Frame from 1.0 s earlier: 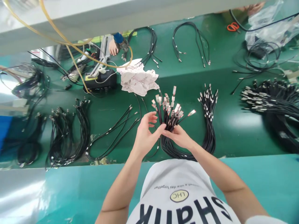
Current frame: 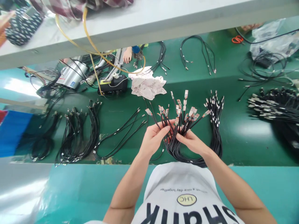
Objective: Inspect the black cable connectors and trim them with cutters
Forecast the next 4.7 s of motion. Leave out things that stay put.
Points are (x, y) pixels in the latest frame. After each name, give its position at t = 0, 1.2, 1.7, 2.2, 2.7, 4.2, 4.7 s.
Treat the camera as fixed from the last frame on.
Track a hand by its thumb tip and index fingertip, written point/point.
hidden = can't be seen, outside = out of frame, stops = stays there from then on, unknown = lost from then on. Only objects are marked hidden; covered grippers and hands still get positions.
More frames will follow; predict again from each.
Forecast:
bundle of black cables with metal connectors: (182, 156) (177, 154) (176, 157) (178, 158) (188, 147) (193, 148) (196, 148)
black cable with metal connector: hidden (153, 119) (153, 128) (154, 132) (170, 137) (176, 139) (170, 134)
left hand: (171, 127)/(174, 122) (162, 121)/(159, 111) (153, 118)/(153, 119) (156, 120)/(158, 118) (175, 137)/(174, 138) (175, 139)/(181, 134) (174, 133)/(177, 128)
right hand: (176, 136)/(168, 128) (173, 132)/(168, 132) (173, 133)/(168, 133) (175, 136)/(169, 133) (180, 131)/(183, 129) (181, 128)/(182, 129) (185, 126)/(184, 128)

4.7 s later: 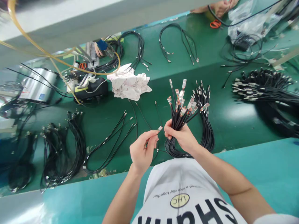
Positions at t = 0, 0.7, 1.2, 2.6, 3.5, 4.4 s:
bundle of black cables with metal connectors: (180, 151) (175, 159) (169, 161) (170, 157) (171, 152) (171, 149)
black cable with metal connector: (150, 140) (139, 140) (134, 139) (143, 141) (154, 142) (155, 141)
left hand: (155, 138)/(157, 132) (144, 129)/(140, 127) (137, 129)/(140, 125) (146, 129)/(149, 130) (160, 139)/(159, 138) (156, 139)/(157, 137)
right hand: (164, 128)/(166, 130) (161, 138)/(161, 139) (157, 139)/(157, 139) (160, 134)/(160, 135) (160, 133)/(165, 137) (161, 132)/(166, 137)

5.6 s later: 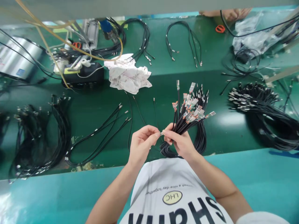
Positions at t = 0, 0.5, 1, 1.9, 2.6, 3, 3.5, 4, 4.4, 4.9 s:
bundle of black cables with metal connectors: (177, 151) (188, 155) (187, 161) (178, 147) (180, 145) (182, 145) (206, 167) (205, 154) (205, 145) (189, 149)
black cable with metal connector: (155, 138) (156, 135) (166, 126) (160, 121) (164, 123) (165, 123) (142, 134) (146, 153) (156, 147) (158, 134)
left hand: (160, 133)/(159, 136) (163, 125)/(163, 129) (188, 116)/(185, 114) (174, 109)/(172, 112) (174, 116)/(172, 120) (173, 114)/(173, 122) (117, 107)/(123, 118) (136, 113)/(137, 120) (146, 99)/(149, 102) (151, 103)/(153, 109)
right hand: (164, 132)/(166, 135) (175, 129)/(175, 131) (179, 138)/(176, 139) (176, 122)/(174, 120) (177, 111)/(177, 112) (179, 108)/(178, 111) (267, 130)/(254, 148) unknown

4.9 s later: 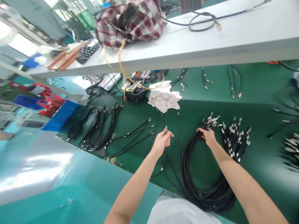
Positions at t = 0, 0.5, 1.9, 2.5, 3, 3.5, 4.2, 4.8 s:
bundle of black cables with metal connectors: (203, 196) (203, 206) (196, 207) outside outside outside outside outside
left hand: (171, 132)/(173, 137) (179, 128)/(180, 131) (173, 136)/(172, 136) (171, 148)/(167, 158) (181, 155)/(179, 153) (178, 155)/(181, 150) (188, 142)/(189, 146) (183, 159)/(187, 149)
right hand: (202, 128)/(202, 128) (189, 138)/(187, 135) (213, 157)/(223, 149) unknown

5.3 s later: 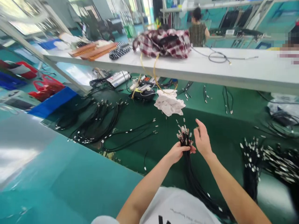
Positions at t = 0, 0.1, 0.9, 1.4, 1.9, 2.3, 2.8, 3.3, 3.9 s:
bundle of black cables with metal connectors: (203, 196) (211, 194) (223, 174) (225, 173) (225, 174) (225, 176) (226, 177) (223, 177) (222, 175)
left hand: (192, 148)/(193, 144) (191, 148)/(192, 144) (206, 153)/(206, 147) (209, 154)/(208, 150) (209, 154)/(209, 151) (209, 154)/(209, 151) (208, 151)/(207, 149) (208, 149)/(208, 145) (205, 146)/(206, 140)
right hand: (191, 132)/(190, 124) (193, 135)/(190, 127) (210, 145)/(208, 145) (212, 145)/(210, 145) (215, 143)/(213, 141) (219, 141)/(217, 141) (219, 142)/(216, 140) (209, 140)/(208, 134) (207, 137)/(204, 137)

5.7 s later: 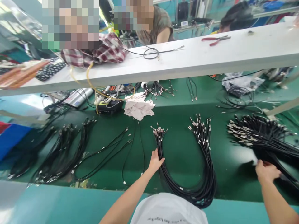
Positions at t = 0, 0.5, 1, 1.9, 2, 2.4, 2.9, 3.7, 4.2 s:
bundle of black cables with metal connectors: (189, 194) (189, 194) (161, 151) stops
left hand: (164, 159)/(159, 149) (160, 161)/(155, 151) (156, 171)/(152, 159) (154, 176)/(152, 162) (154, 176)/(152, 161) (154, 172)/(153, 159) (154, 172)/(153, 159) (152, 165)/(152, 157) (153, 162)/(152, 155)

